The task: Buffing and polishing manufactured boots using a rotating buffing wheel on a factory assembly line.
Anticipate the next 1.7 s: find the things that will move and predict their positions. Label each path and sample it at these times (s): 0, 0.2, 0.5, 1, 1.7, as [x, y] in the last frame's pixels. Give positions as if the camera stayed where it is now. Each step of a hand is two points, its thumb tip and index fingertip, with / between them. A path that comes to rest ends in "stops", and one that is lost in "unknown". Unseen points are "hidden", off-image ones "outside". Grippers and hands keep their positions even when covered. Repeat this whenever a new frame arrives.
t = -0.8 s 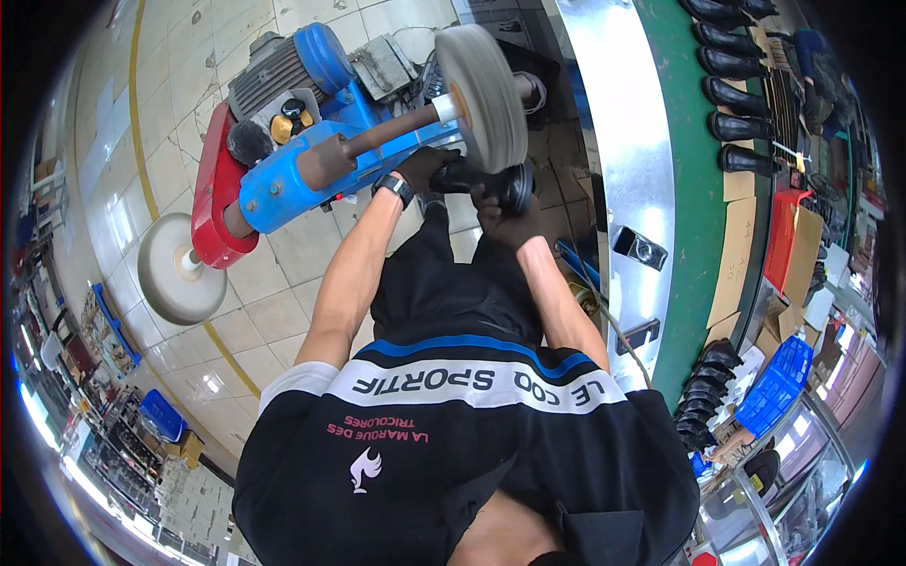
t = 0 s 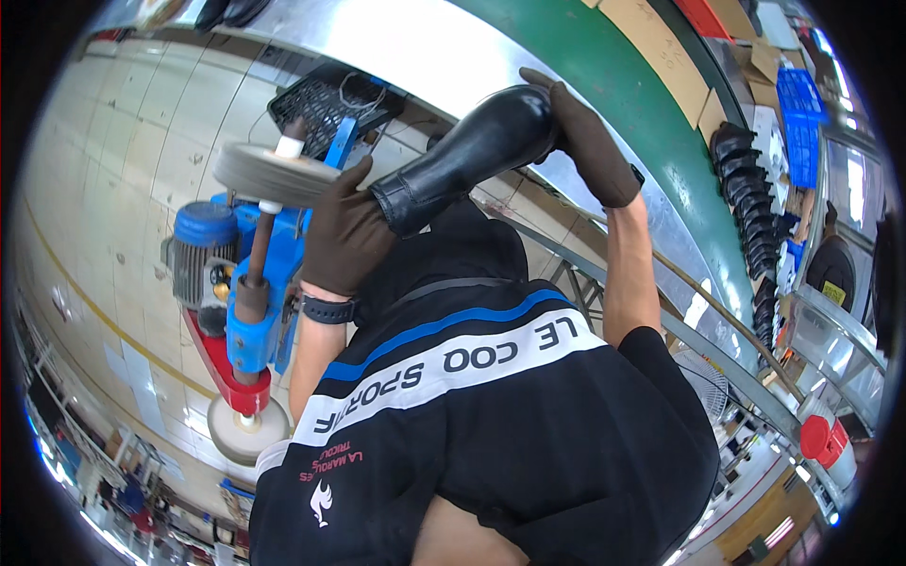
black leather ankle boot: [467, 153] [573, 75] [636, 3] [685, 51] [690, 71]
left hand: [402, 208]/[382, 161] [414, 146]/[402, 90] outside [360, 111]/[381, 112] [380, 202]/[378, 188]
right hand: [553, 91]/[529, 82] [584, 74]/[584, 62] [647, 55]/[635, 60] [654, 82]/[664, 89] [508, 161]/[493, 133]

